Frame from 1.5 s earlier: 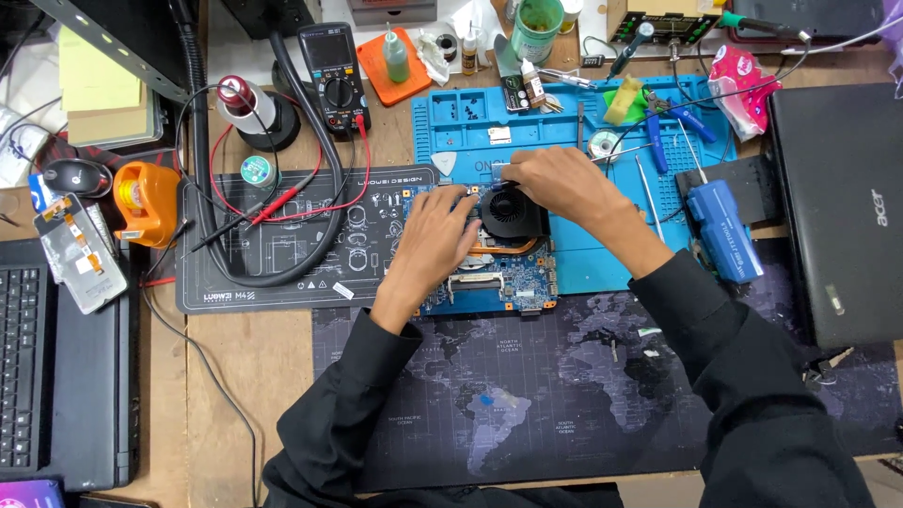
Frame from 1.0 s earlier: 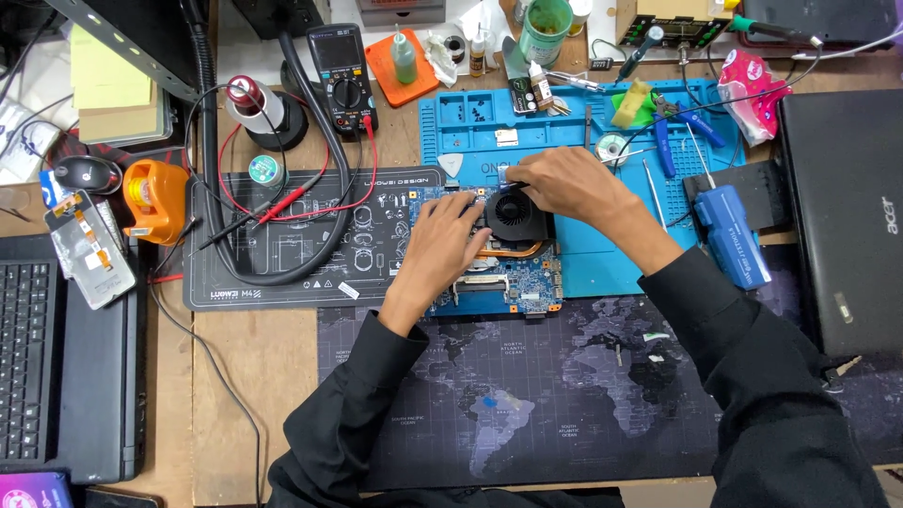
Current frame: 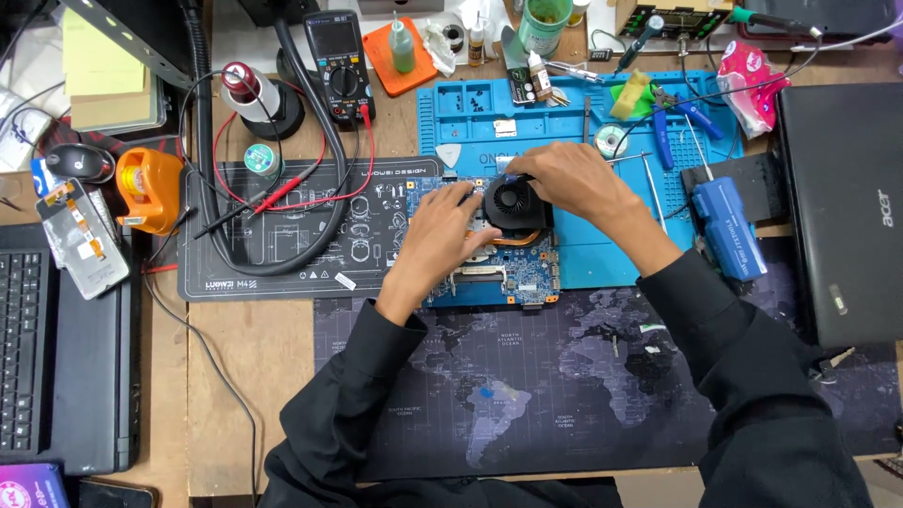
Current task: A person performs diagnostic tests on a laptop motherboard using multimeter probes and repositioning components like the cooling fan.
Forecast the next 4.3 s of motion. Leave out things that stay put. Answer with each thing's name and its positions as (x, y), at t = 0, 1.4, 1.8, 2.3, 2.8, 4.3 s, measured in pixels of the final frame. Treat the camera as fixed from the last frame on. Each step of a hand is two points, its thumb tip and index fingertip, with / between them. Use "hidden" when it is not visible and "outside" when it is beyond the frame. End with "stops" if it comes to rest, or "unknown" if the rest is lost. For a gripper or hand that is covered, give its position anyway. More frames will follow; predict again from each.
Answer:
black cooling fan with heatsink: (515, 206) (526, 223) (522, 243) (519, 247) (507, 248) (602, 210)
square CPU chip: hidden (502, 173) (495, 183) (492, 183) (482, 187) (491, 220)
thin black-handled screwdriver: hidden hidden hidden (571, 312) (571, 312) (655, 244)
left hand: (498, 233)/(481, 199) (472, 239)/(456, 174) (486, 243)/(487, 205) (485, 212)/(463, 181) (493, 204)/(469, 176) (492, 241)/(492, 200)
right hand: (532, 178)/(509, 167) (562, 202)/(513, 208) (552, 203)/(511, 205) (544, 199)/(550, 243) (528, 213)/(525, 254) (653, 173)/(633, 212)

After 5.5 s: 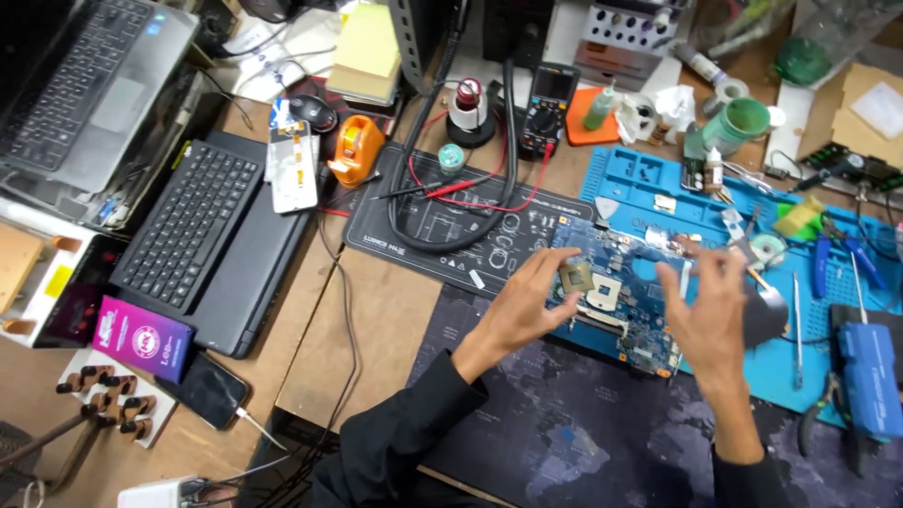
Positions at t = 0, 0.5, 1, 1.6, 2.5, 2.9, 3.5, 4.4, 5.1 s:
square CPU chip: (576, 275) (573, 282) (590, 284) (631, 274) (664, 245) (654, 222) (652, 197) (655, 191) (650, 188)
small thin metal blade: hidden hidden hidden hidden hidden (729, 192) (702, 182) (689, 182) (679, 187)
left hand: (578, 296)/(579, 253) (572, 298)/(575, 243) (597, 304)/(601, 261) (632, 296)/(643, 253) (663, 265)/(672, 227) (653, 244)/(664, 200) (650, 222)/(663, 175) (651, 220)/(657, 168) (647, 215)/(655, 166)
right hand: (660, 267)/(681, 247) (577, 279)/(580, 250) (597, 285)/(601, 257) (655, 291)/(647, 277) (732, 201)/(723, 196) (739, 203)/(732, 194) (714, 191)/(719, 178) (703, 186)/(707, 182) (703, 184)/(703, 182)

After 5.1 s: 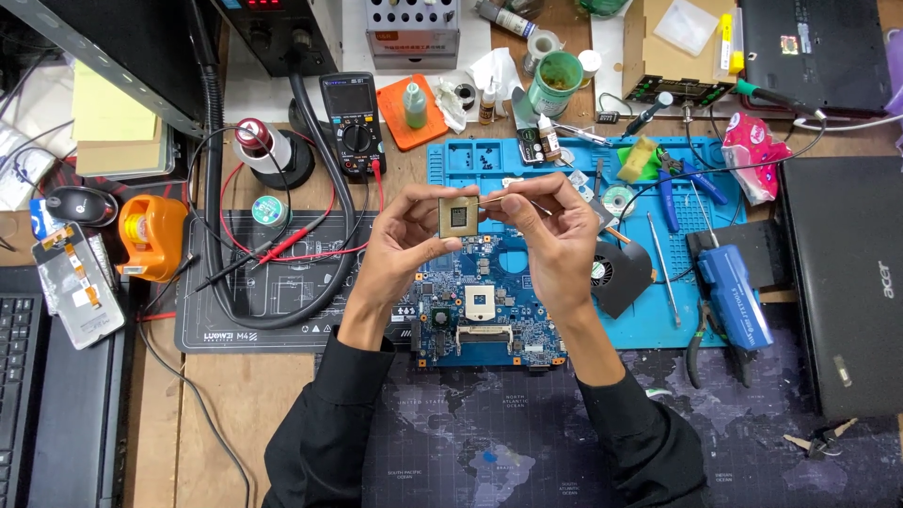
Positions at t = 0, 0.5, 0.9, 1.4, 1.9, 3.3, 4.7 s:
square CPU chip: (459, 216) (465, 224) (464, 224) (467, 227) (465, 230) (468, 211) (481, 279)
small thin metal blade: (487, 206) (493, 205) (490, 209) (491, 211) (491, 214) (538, 168) hidden
left hand: (466, 246)/(456, 189) (468, 252)/(470, 194) (466, 252)/(470, 195) (470, 254)/(474, 196) (468, 256)/(474, 196) (470, 237)/(469, 180) (484, 289)/(490, 255)
right hand: (508, 197)/(509, 192) (510, 202)/(508, 194) (506, 204)/(505, 195) (506, 203)/(505, 192) (501, 207)/(499, 193) (550, 168)/(544, 156) (499, 279)/(490, 246)

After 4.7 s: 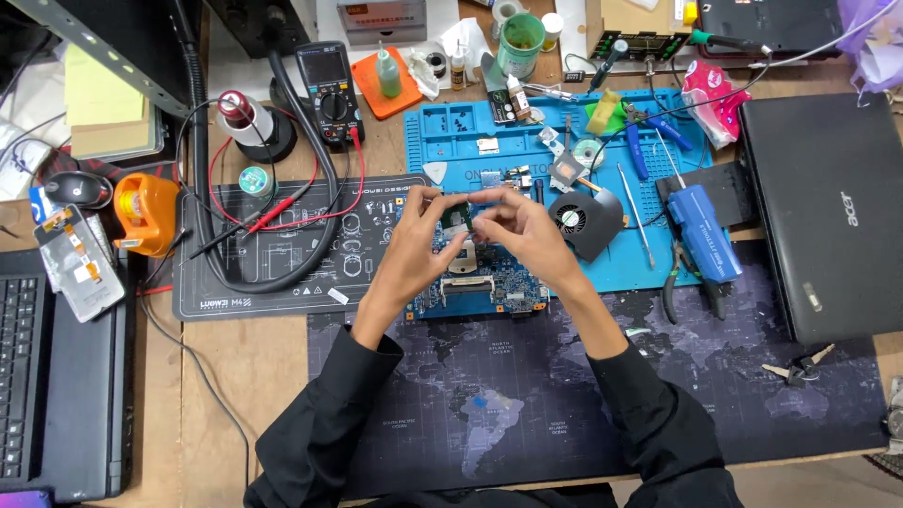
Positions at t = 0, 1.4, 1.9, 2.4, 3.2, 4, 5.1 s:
square CPU chip: (456, 220) (409, 244) (400, 245) (404, 206) (429, 113) stops
left hand: (462, 234)/(465, 200) (409, 269)/(391, 211) (397, 264)/(391, 228) (399, 225)/(395, 188) (429, 141)/(415, 112) (412, 194)/(411, 168) (414, 234)/(415, 213)
right hand: (475, 223)/(466, 194) (427, 262)/(419, 224) (417, 264)/(404, 224) (416, 219)/(404, 189) (433, 125)/(437, 101) (475, 189)/(491, 210) (485, 236)/(481, 232)

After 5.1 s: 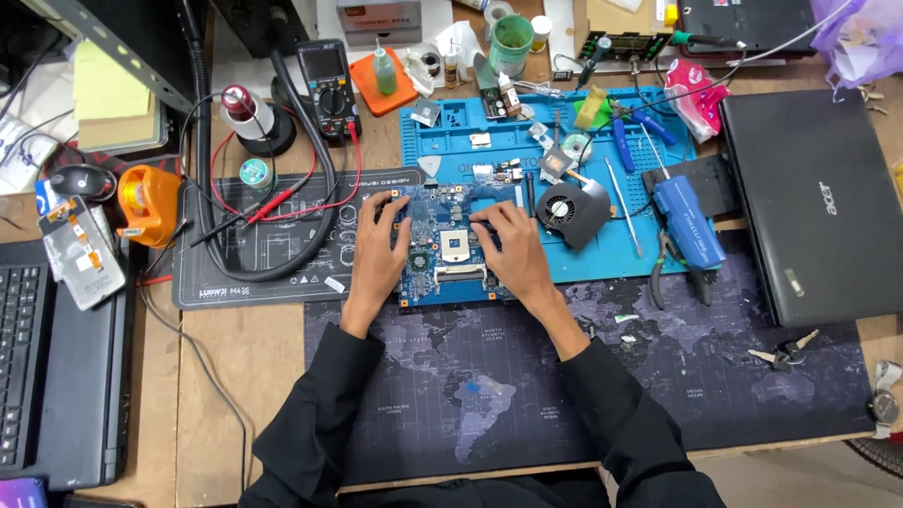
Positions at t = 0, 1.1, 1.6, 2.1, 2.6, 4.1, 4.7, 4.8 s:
blue laptop motherboard: (463, 244) (475, 241) (475, 241) (475, 241) (475, 241) (461, 242) (435, 229) (430, 228)
black cooling fan with heatsink: (573, 213) (573, 213) (570, 213) (611, 248) (605, 200) (597, 195) stops
left hand: (406, 221)/(408, 201) (446, 217)/(446, 199) (543, 214)/(548, 196) (570, 218)/(578, 199) (562, 219)/(571, 202) (397, 231)/(401, 212) (366, 218)/(377, 199) (361, 215)/(372, 197)
right hand: (476, 223)/(472, 220) (523, 210)/(528, 191) (560, 235)/(570, 182) (589, 269)/(620, 226) (579, 216)/(617, 188) (520, 225)/(527, 215) (497, 214)/(504, 197) (490, 214)/(497, 197)

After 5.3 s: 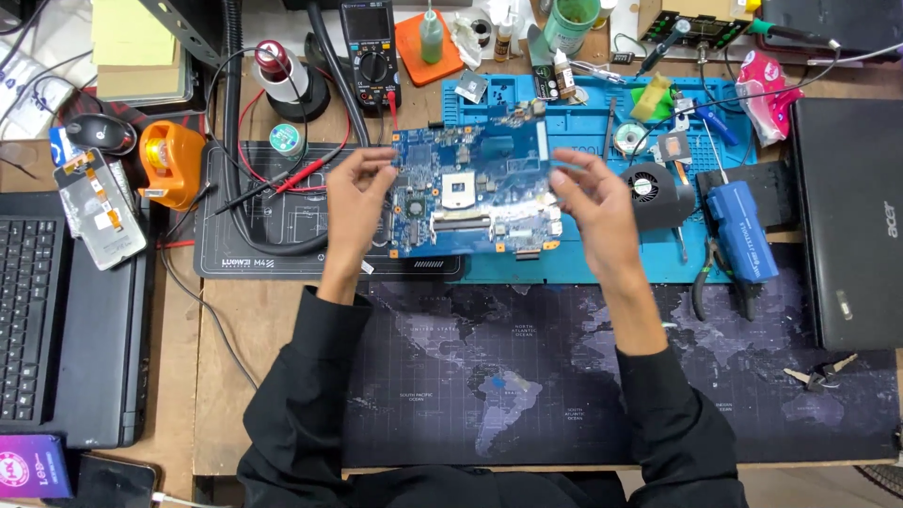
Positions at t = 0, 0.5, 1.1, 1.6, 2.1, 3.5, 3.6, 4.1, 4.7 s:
blue laptop motherboard: (473, 189) (437, 199) (453, 219) (446, 210) (446, 199) (506, 204) (507, 208) (515, 198) (493, 208)
black plastic slot card: hidden hidden (550, 253) (545, 230) (547, 215) hidden hidden hidden hidden
left hand: (394, 168)/(398, 149) (342, 149)/(357, 155) (367, 163)/(417, 135) (357, 163)/(405, 131) (350, 163)/(392, 126) (416, 145)/(463, 121) (423, 147)/(466, 126) (376, 149)/(425, 162) (395, 167)/(410, 155)
right hand: (554, 178)/(559, 151) (500, 257)/(480, 253) (498, 294)/(467, 297) (504, 286)/(514, 248) (540, 234)/(549, 210) (622, 157)/(622, 141) (591, 179)/(584, 163) (569, 245)/(570, 220) (515, 270)/(524, 256)

